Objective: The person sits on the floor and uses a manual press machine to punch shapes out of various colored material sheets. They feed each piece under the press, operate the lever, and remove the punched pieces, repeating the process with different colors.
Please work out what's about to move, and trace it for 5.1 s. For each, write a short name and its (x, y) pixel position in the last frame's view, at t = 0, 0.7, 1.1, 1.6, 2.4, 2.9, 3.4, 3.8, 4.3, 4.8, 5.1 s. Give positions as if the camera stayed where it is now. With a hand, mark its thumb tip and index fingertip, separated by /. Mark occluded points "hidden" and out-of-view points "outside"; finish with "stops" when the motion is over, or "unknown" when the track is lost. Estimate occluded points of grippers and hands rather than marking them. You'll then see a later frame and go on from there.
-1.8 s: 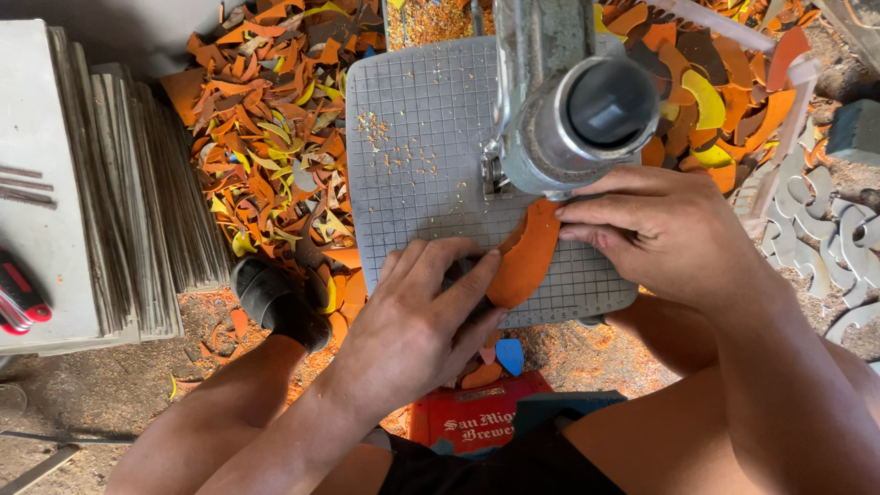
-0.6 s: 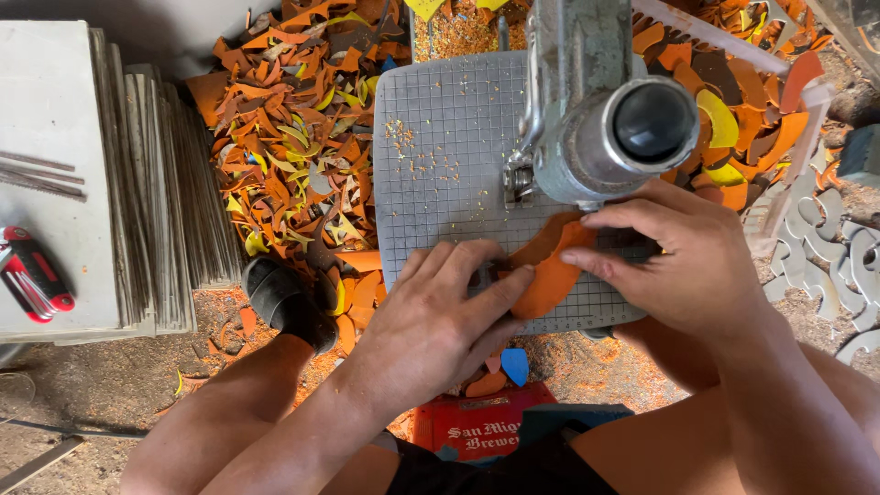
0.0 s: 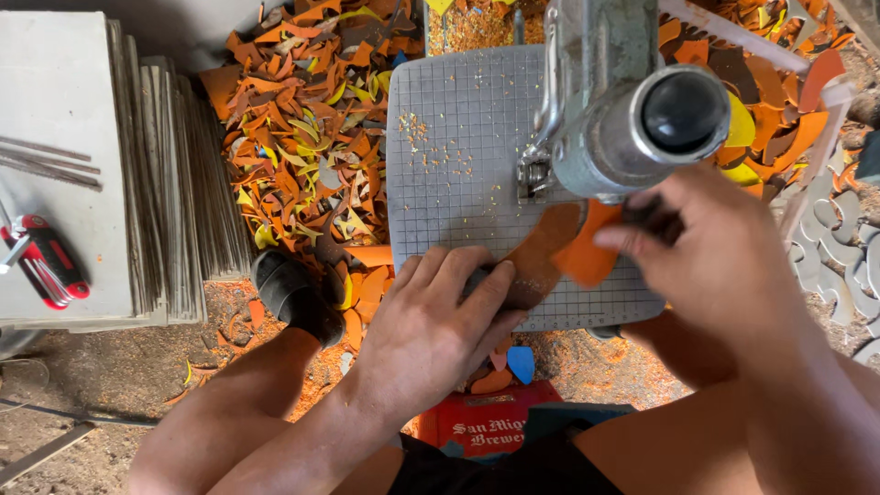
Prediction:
bright orange curved piece: (591, 247) (575, 86) stops
rust-brown curved piece: (540, 256) (529, 246) (527, 244) (525, 241) (535, 237) (542, 229) (546, 218) (549, 209) (541, 209) (542, 197) (542, 180)
left hand: (516, 325)/(509, 272) (497, 312)/(492, 267) (499, 306)/(490, 263) (500, 300)/(488, 260) (526, 289)/(506, 255) (541, 278)/(518, 244) (552, 265)/(525, 234) (564, 259)/(533, 226) (530, 297)/(512, 163) (537, 287)/(511, 156) (538, 281)/(507, 155)
right hand: (592, 232)/(622, 194) (557, 282)/(556, 240) (549, 271)/(555, 231) (549, 264)/(552, 228) (576, 251)/(565, 216) (588, 255)/(573, 221) (589, 244)/(575, 210) (575, 240)/(573, 205) (540, 255)/(561, 215) (556, 235)/(564, 208) (561, 227)/(569, 196)

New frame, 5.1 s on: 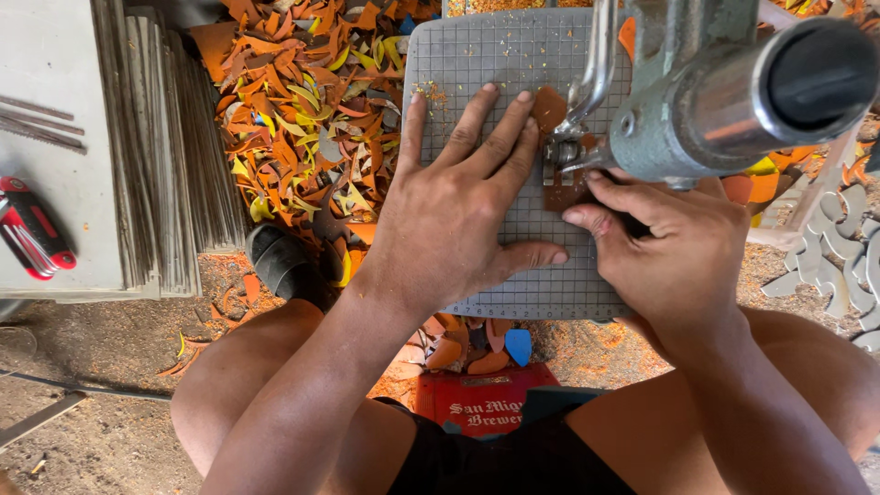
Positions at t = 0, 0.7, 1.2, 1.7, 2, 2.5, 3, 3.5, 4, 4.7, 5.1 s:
rust-brown curved piece: (564, 158) (555, 118) (547, 108) (543, 102) (544, 91) (590, 136) (672, 51) outside hidden hidden hidden
blue piece: (518, 345) (518, 345) (518, 345) (518, 345) (518, 345) (518, 345) (518, 345) (518, 345) (518, 345) (575, 319) (627, 295)
left hand: (554, 265)/(529, 129) (561, 248)/(521, 122) (556, 237)/(516, 114) (555, 230)/(508, 108) (551, 229)/(507, 100) (454, 130)/(439, 66) (425, 156)/(380, 90) (402, 172)/(360, 116) (426, 222)/(401, 175) (432, 226)/(407, 201) (445, 215)/(415, 168)
right hand: (580, 209)/(592, 177) (589, 184)/(597, 163) (591, 175)/(615, 129) (624, 160)/(629, 118) (619, 158)/(623, 115) (718, 166)/(712, 133) (717, 53)/(760, 4) (781, 28)/outside (550, 315)/(558, 303) (471, 345)/(451, 332) (638, 315)/(638, 268)

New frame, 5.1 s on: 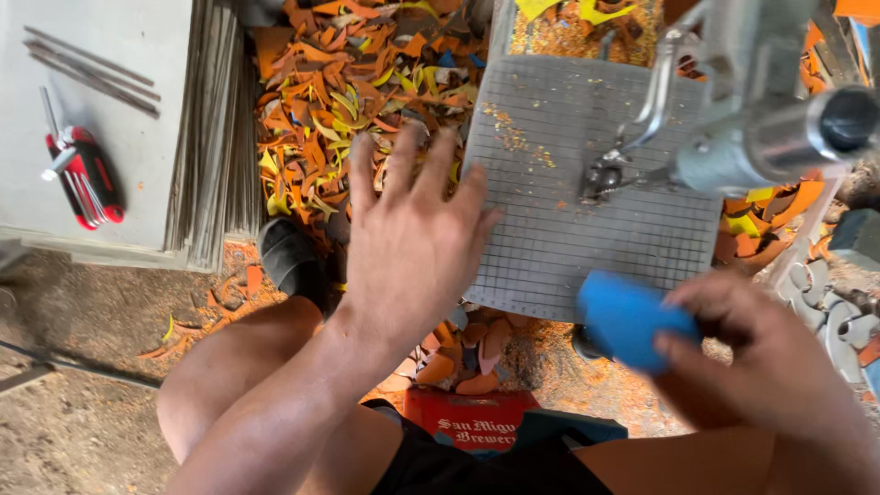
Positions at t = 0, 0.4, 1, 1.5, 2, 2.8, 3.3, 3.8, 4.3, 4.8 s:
blue piece: (633, 320) (599, 272) (577, 241) (578, 237) (576, 232) (584, 230) (592, 228) (591, 226) (593, 220) (597, 210)
left hand: (494, 222)/(475, 177) (578, 325)/(573, 260) (551, 293)/(549, 228) (553, 287)/(550, 222) (554, 287)/(554, 221) (582, 280)/(563, 222) (599, 281)/(576, 218) (551, 250)/(560, 206) (553, 249)/(556, 209) (562, 246)/(561, 201)
right hand: (645, 337)/(647, 296) (627, 297)/(643, 260) (573, 278)/(602, 243) (571, 266)/(598, 238) (584, 263)/(600, 232) (601, 252)/(609, 228) (614, 236)/(611, 205) (564, 271)/(594, 257) (571, 261)/(598, 248) (587, 256)/(605, 238)

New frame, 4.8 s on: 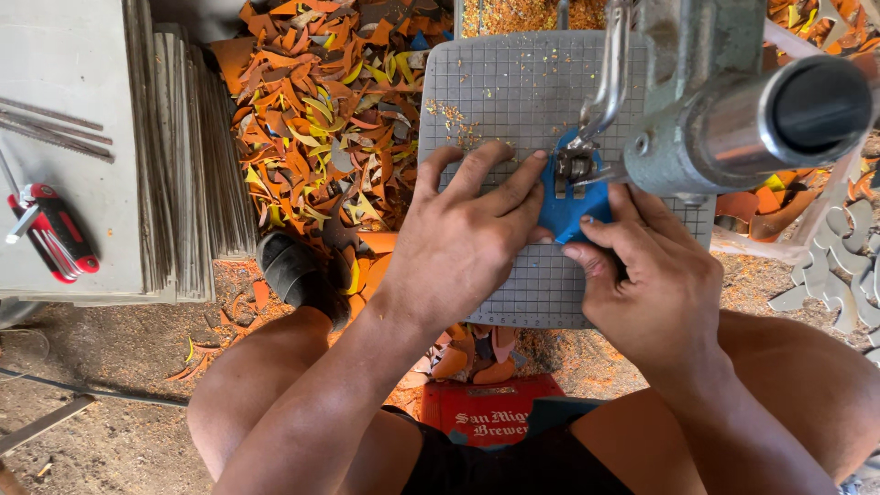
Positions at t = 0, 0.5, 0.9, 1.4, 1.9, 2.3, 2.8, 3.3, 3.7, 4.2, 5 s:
blue piece: (572, 197) (574, 186) (574, 177) (572, 166) (565, 155) (560, 144) (557, 134) (556, 128) (555, 121) (581, 47) (823, 116)
small blue offcut: hidden hidden hidden hidden hidden hidden hidden hidden hidden (553, 143) (316, 82)
left hand: (542, 237)/(537, 188) (549, 234)/(535, 187) (551, 225)/(537, 186) (556, 222)/(534, 175) (563, 213)/(532, 171) (545, 204)/(528, 174) (541, 199)/(529, 167) (542, 188)/(527, 158) (540, 184)/(523, 152) (540, 172)/(570, 139) (353, 129)/(292, 62)
right hand: (575, 243)/(591, 222) (585, 233)/(604, 226) (589, 225)/(607, 218) (601, 221)/(618, 219) (602, 208)/(607, 130) (610, 199)/(605, 131) (601, 189)/(605, 125) (621, 180)/(605, 133) (627, 181)/(615, 163) (644, 74)/(647, 41) (829, 106)/(837, 95)

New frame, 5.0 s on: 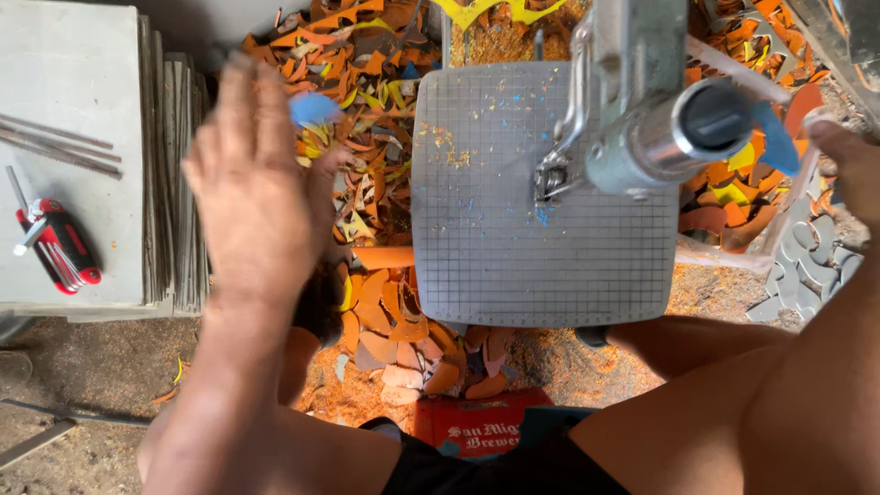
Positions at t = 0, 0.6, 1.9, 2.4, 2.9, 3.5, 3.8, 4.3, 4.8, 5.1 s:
blue piece: (774, 139) hidden (748, 184) hidden hidden hidden hidden hidden hidden hidden
small blue offcut: (314, 109) (258, 122) stops
dark brown curved piece: hidden hidden (544, 244) (541, 243) (541, 240) (544, 238) (550, 235) (556, 229) (550, 225) (548, 216)
left hand: (351, 149)/(298, 90) (410, 266)/(403, 234) (517, 308)/(512, 264) (514, 300)/(505, 263) (510, 300)/(507, 258) (537, 288)/(521, 253) (552, 283)/(529, 248) (568, 272)/(542, 237) (529, 299)/(517, 207) (523, 286)/(518, 187)
right hand: (778, 130)/(785, 121) (468, 312)/(472, 302) (557, 267)/(569, 237) (546, 269)/(562, 239) (545, 262)/(557, 237) (558, 249)/(564, 227) (567, 236)/(569, 217) (576, 223)/(568, 198) (548, 270)/(574, 224) (545, 256)/(570, 226)

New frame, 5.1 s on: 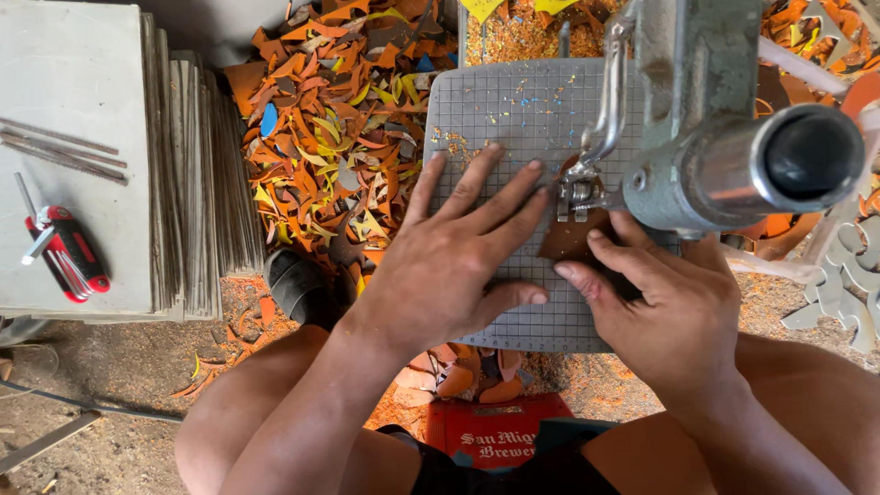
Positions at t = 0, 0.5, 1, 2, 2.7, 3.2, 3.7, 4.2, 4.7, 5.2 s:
dark brown curved piece: (571, 226) (573, 209) (574, 188) (561, 146) (586, 103) hidden hidden hidden hidden hidden
left hand: (542, 301)/(539, 195) (560, 278)/(548, 182) (562, 269)/(547, 172) (570, 247)/(532, 152) (554, 234)/(561, 145) (442, 185)/(393, 119) (463, 243)/(423, 170) (467, 235)/(424, 163) (520, 343)/(524, 287) (511, 329)/(528, 271)
right hand: (567, 268)/(595, 236) (581, 260)/(603, 227) (584, 245)/(612, 172) (609, 206)/(616, 177) (704, 144)/(701, 119) (755, 102)/(756, 73) (464, 333)/(457, 326) (501, 384)/(490, 376) (623, 299)/(596, 272) (590, 304)/(603, 264)

